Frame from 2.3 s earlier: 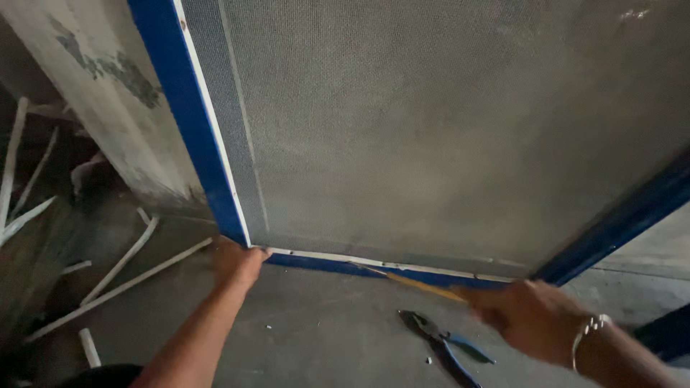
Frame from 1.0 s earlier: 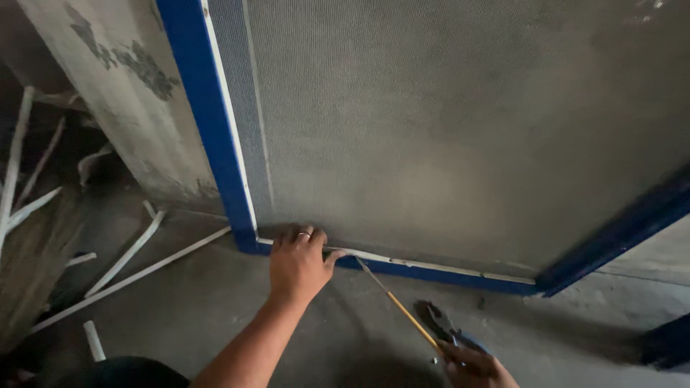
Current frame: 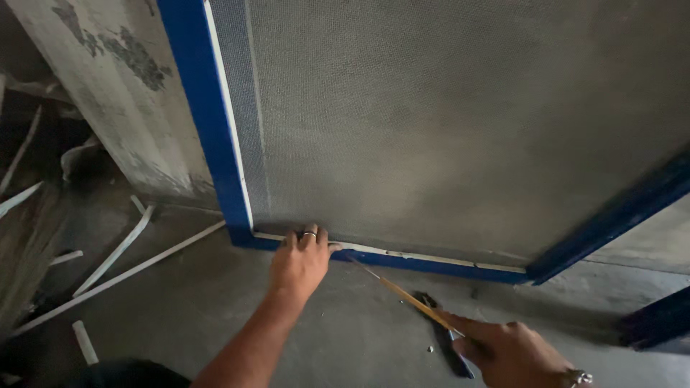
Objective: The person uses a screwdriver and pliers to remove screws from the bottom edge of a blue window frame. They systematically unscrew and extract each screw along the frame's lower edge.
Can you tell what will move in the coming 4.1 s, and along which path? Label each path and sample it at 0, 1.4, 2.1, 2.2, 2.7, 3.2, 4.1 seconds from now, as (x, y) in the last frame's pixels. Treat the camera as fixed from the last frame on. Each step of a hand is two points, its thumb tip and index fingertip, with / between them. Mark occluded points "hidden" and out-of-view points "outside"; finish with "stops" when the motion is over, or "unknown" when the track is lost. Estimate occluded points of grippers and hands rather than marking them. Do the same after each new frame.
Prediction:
long screwdriver with green handle and yellow shaft: (433, 315) (426, 293) (414, 307) (418, 296) (413, 299) (433, 268) (429, 285)
left hand: (335, 248)/(317, 229) (292, 233)/(274, 220) (259, 238)/(228, 228) (257, 240)/(226, 231) (261, 234)/(226, 225) (261, 235)/(221, 223) (267, 229)/(226, 227)
right hand: (461, 346)/(444, 317) (459, 325)/(448, 301) (448, 330)/(435, 308) (454, 325)/(440, 303) (440, 334)/(430, 295) (468, 293)/(444, 271) (461, 305)/(444, 292)

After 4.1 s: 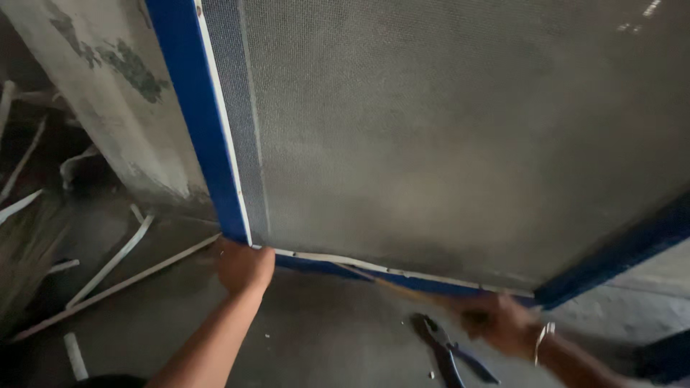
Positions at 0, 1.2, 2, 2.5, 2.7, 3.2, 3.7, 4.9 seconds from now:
long screwdriver with green handle and yellow shaft: (433, 301) (413, 290) (408, 288) (409, 273) (406, 271) (411, 272) (399, 260) (413, 277)
left hand: (269, 238)/(228, 234) (269, 244)/(237, 235) (267, 240)/(238, 235) (269, 239)/(246, 228) (269, 243)/(243, 232) (272, 235)/(245, 229) (277, 240)/(251, 229) (285, 242)/(258, 237)
right hand: (466, 323)/(448, 309) (452, 320)/(432, 293) (439, 312)/(416, 284) (441, 293)/(423, 271) (432, 288)/(418, 270) (440, 290)/(420, 268) (424, 283)/(411, 266) (440, 302)/(427, 280)

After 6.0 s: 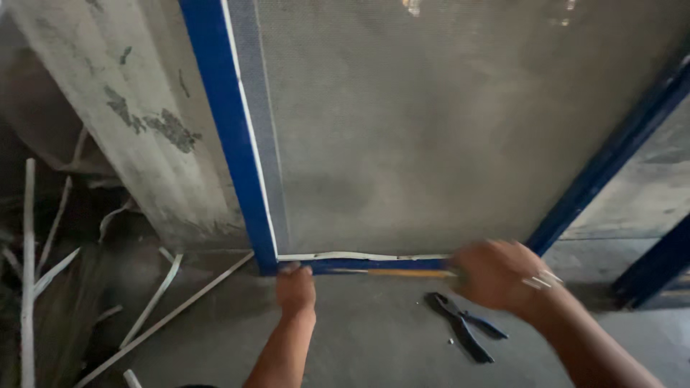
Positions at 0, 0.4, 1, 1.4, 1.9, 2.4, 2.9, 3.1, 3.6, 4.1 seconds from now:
long screwdriver with green handle and yellow shaft: (433, 274) (588, 267) (550, 251) (545, 254) (537, 247) (524, 244) (540, 243) (424, 265) (314, 270) (284, 265)
white plastic beading strip piece: (337, 254) (337, 254) (330, 253) (336, 238) (389, 209) (371, 228) (111, 320) stops
left hand: (308, 266)/(305, 263) (318, 257)/(318, 249) (296, 268)/(300, 260) (348, 247)/(344, 242) (387, 232)/(374, 228) (355, 243)/(357, 238) (174, 251)/(140, 253) (359, 326)/(337, 280) (291, 285)/(291, 274) (254, 272)/(256, 262)
right hand: (460, 284)/(460, 276) (539, 279)/(541, 268) (515, 271)/(528, 256) (512, 273)/(526, 256) (501, 264)/(516, 249) (490, 261)/(506, 248) (493, 254)/(488, 250) (409, 276)/(411, 258) (482, 249)/(487, 239) (507, 260)/(534, 255)

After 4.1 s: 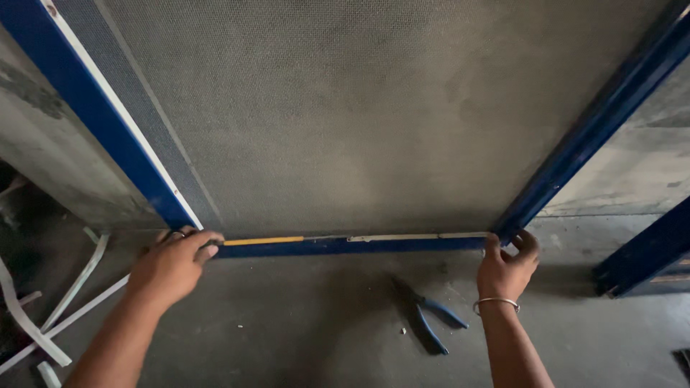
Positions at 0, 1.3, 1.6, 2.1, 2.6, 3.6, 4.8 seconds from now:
long screwdriver with green handle and yellow shaft: (248, 241) (248, 236) (248, 229) (246, 238) (244, 234) (315, 286) (392, 206)
blue-handled pliers: (419, 305) (419, 305) (419, 305) (419, 305) (419, 305) (425, 313) (429, 319)
left hand: (213, 250)/(217, 239) (216, 241)/(222, 229) (217, 231)/(222, 222) (215, 248)/(221, 237) (213, 237)/(217, 230) (269, 307)/(273, 291) (411, 197)/(398, 177)
right hand: (491, 235)/(521, 230) (483, 234)/(510, 220) (479, 235)/(510, 223) (479, 237)/(511, 225) (474, 237)/(509, 224) (410, 316)/(424, 284) (397, 316)/(418, 276)

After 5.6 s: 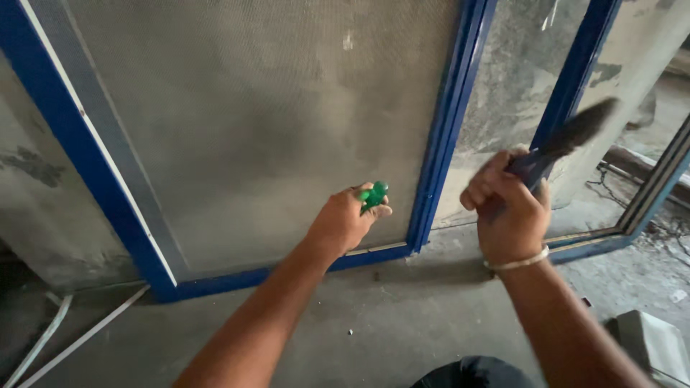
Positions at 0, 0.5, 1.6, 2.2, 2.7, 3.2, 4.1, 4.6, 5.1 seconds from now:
long screwdriver with green handle and yellow shaft: (367, 211) (370, 212) (362, 205) (358, 205) (360, 210) (350, 226) (343, 349) (361, 327) (432, 272)
blue-handled pliers: (542, 156) (419, 201) (413, 182) (382, 170) (446, 311) (432, 312) stops
left hand: (388, 210)/(381, 204) (389, 210)/(384, 198) (381, 192)/(374, 190) (378, 189)/(371, 186) (297, 271)/(288, 263) (276, 279)/(266, 278) (282, 281)/(270, 279) (287, 281)/(276, 277) (283, 287)/(274, 285)
right hand: (484, 184)/(487, 170) (470, 204)/(460, 195) (449, 175)/(447, 157) (422, 180)/(419, 161) (435, 313)/(453, 299) (334, 161)/(322, 192) (302, 381)/(278, 357) (349, 338)/(361, 316) (420, 271)/(412, 273)

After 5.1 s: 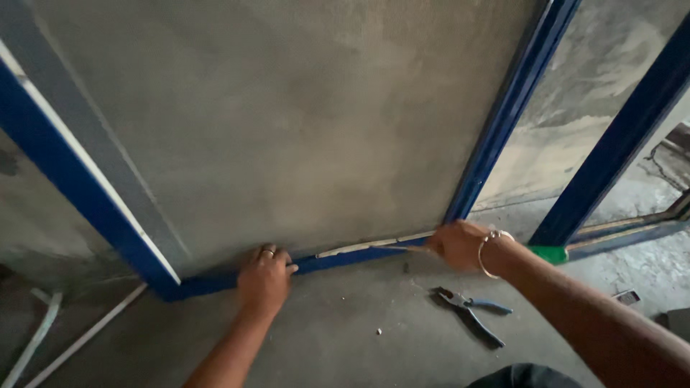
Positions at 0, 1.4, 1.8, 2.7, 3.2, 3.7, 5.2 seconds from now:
long screwdriver with green handle and yellow shaft: (451, 250) (404, 294) (406, 295) (433, 277) (431, 244) (422, 283) (431, 274)
left hand: (295, 267)/(286, 265) (285, 273)/(277, 265) (341, 253)/(319, 239) (343, 252)/(319, 243) (347, 255)/(324, 240) (343, 260)/(321, 246) (295, 275)/(287, 275)
right hand: (441, 251)/(431, 252) (408, 305)/(399, 277) (406, 300)/(398, 277) (431, 292)/(419, 265) (428, 246)/(420, 248) (427, 293)/(418, 275) (445, 280)/(450, 277)

